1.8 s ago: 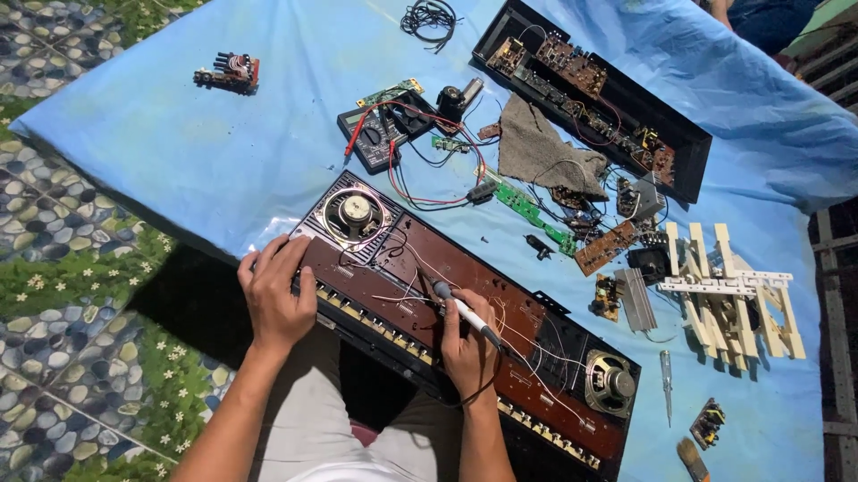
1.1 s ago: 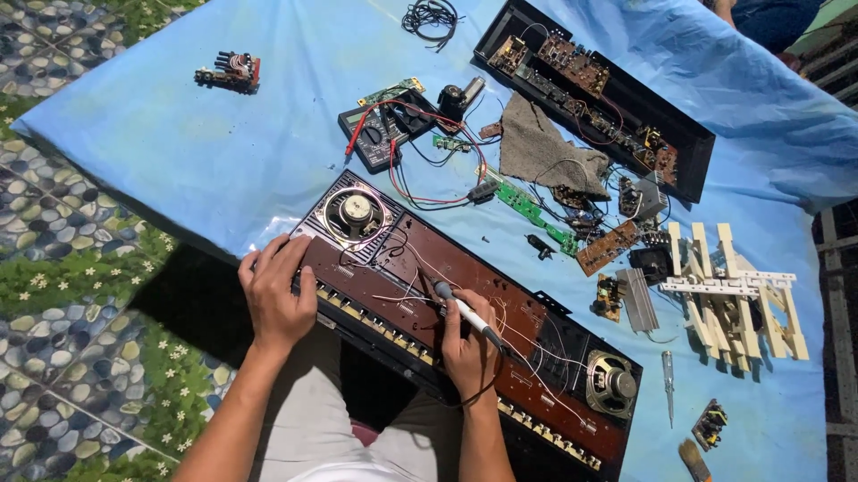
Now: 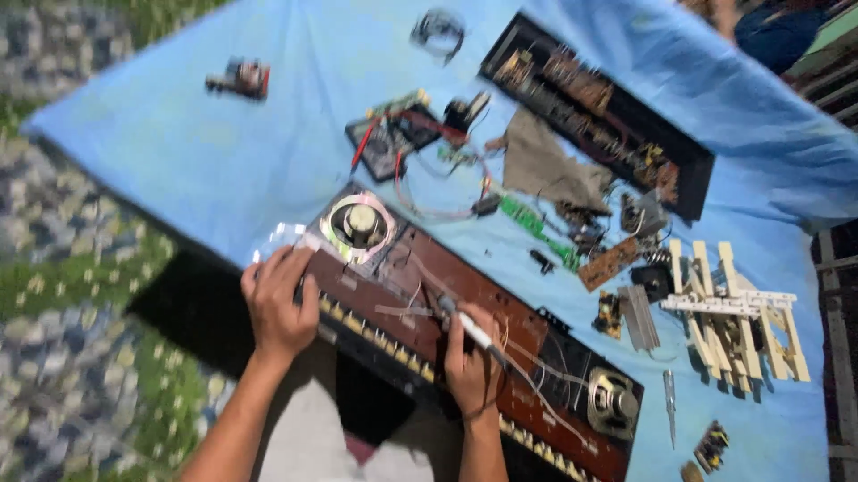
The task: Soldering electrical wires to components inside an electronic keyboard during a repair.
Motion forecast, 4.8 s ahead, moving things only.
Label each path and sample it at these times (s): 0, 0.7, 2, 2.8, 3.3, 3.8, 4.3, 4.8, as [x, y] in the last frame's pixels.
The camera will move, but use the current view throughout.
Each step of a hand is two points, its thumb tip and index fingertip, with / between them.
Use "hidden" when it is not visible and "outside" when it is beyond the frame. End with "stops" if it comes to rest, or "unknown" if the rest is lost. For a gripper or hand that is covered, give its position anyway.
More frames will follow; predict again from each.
white and grey soldering iron: [464, 321] [463, 327] [459, 334] [458, 334] [459, 338] [462, 384] [456, 387] [454, 387]
left hand: [309, 283]/[312, 253] [308, 288]/[312, 257] [310, 294]/[312, 266] stops
right hand: [454, 321]/[458, 309] [453, 324]/[458, 313] [450, 330]/[454, 322] [449, 330]/[453, 320] [451, 335]/[454, 326] [455, 382]/[455, 371] [449, 384]/[450, 372] [449, 383]/[448, 372]

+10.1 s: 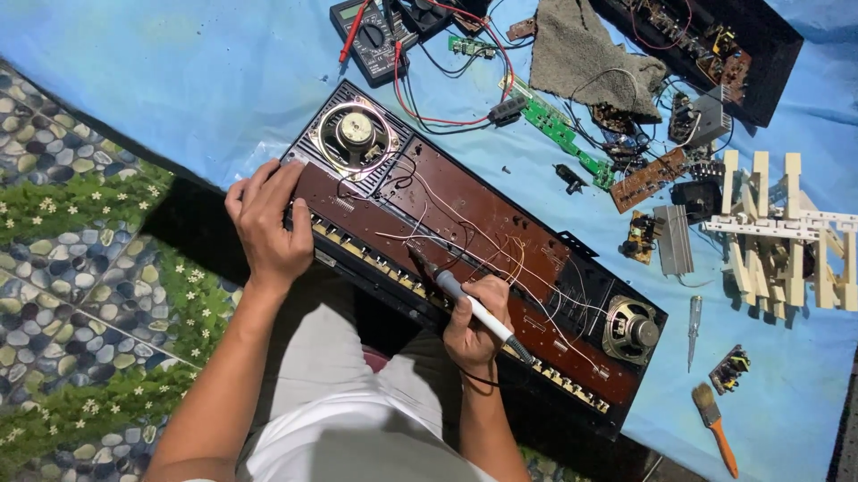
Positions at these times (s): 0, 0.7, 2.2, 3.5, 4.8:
white and grey soldering iron: [469, 303] [469, 301] [469, 301] [435, 294] [430, 294]
right hand: [464, 294]/[462, 284] [464, 295]/[463, 285] [463, 295]/[464, 286] [423, 285]/[424, 274] [418, 287]/[420, 277]

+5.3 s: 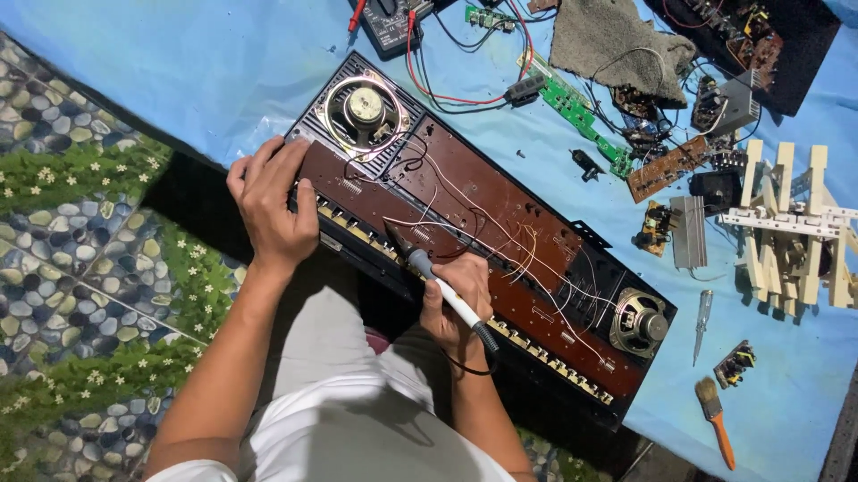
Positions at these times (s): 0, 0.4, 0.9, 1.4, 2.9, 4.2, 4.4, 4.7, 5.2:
white and grey soldering iron: [440, 285] [439, 287] [439, 286] [438, 286] [441, 287] [442, 284] [442, 281] [443, 281] [460, 263]
left hand: [306, 179]/[311, 141] [306, 180]/[310, 143] [307, 180]/[311, 143] [306, 181]/[310, 145] [309, 181]/[312, 146] [309, 177]/[313, 139] [308, 176]/[312, 138] [307, 172]/[314, 136] [320, 160]/[324, 122]
right hand: [429, 279]/[431, 267] [429, 278]/[431, 268] [428, 279]/[430, 267] [430, 278]/[431, 267] [432, 279]/[433, 266] [433, 275]/[435, 263] [432, 274]/[434, 262] [432, 273]/[435, 260] [447, 258]/[452, 247]

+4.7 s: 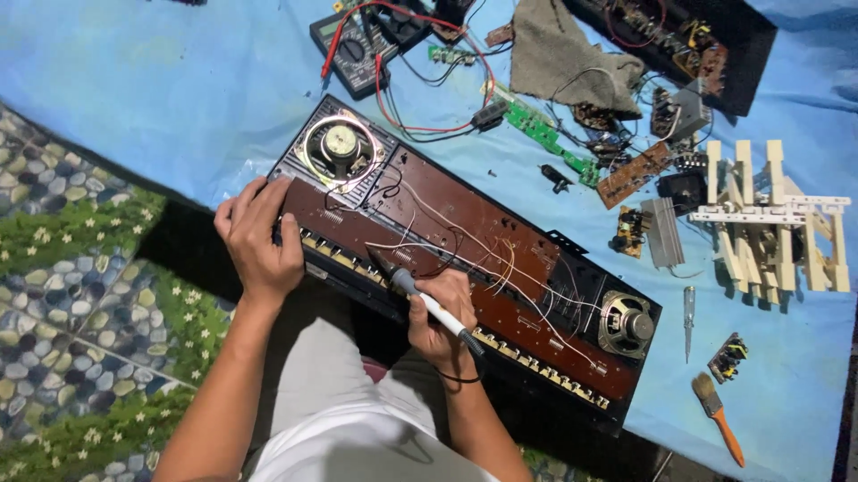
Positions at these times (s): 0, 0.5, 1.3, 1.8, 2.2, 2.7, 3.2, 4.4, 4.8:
white and grey soldering iron: [424, 300] [437, 282] [450, 274] [446, 265] [505, 251] [486, 231] stops
left hand: [289, 211]/[293, 178] [300, 199]/[301, 164] [303, 192]/[302, 158] [307, 180]/[305, 150] stops
right hand: [412, 293]/[415, 281] [425, 278]/[428, 268] [436, 271]/[443, 259] [433, 263]/[437, 250] [493, 246]/[502, 235] [473, 222]/[480, 217] stops

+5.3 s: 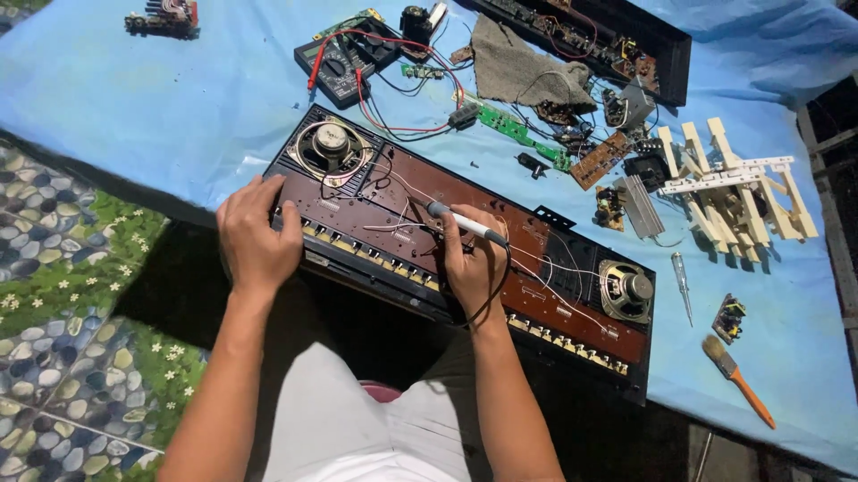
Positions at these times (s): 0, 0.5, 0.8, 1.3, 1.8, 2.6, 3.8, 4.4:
left hand: [288, 204]/[286, 181] [271, 132]/[264, 129] [275, 127]/[274, 127] [281, 128]/[276, 130] [280, 131]/[277, 132] [293, 132]/[291, 121] [288, 135]/[287, 125] [286, 135]/[286, 126]

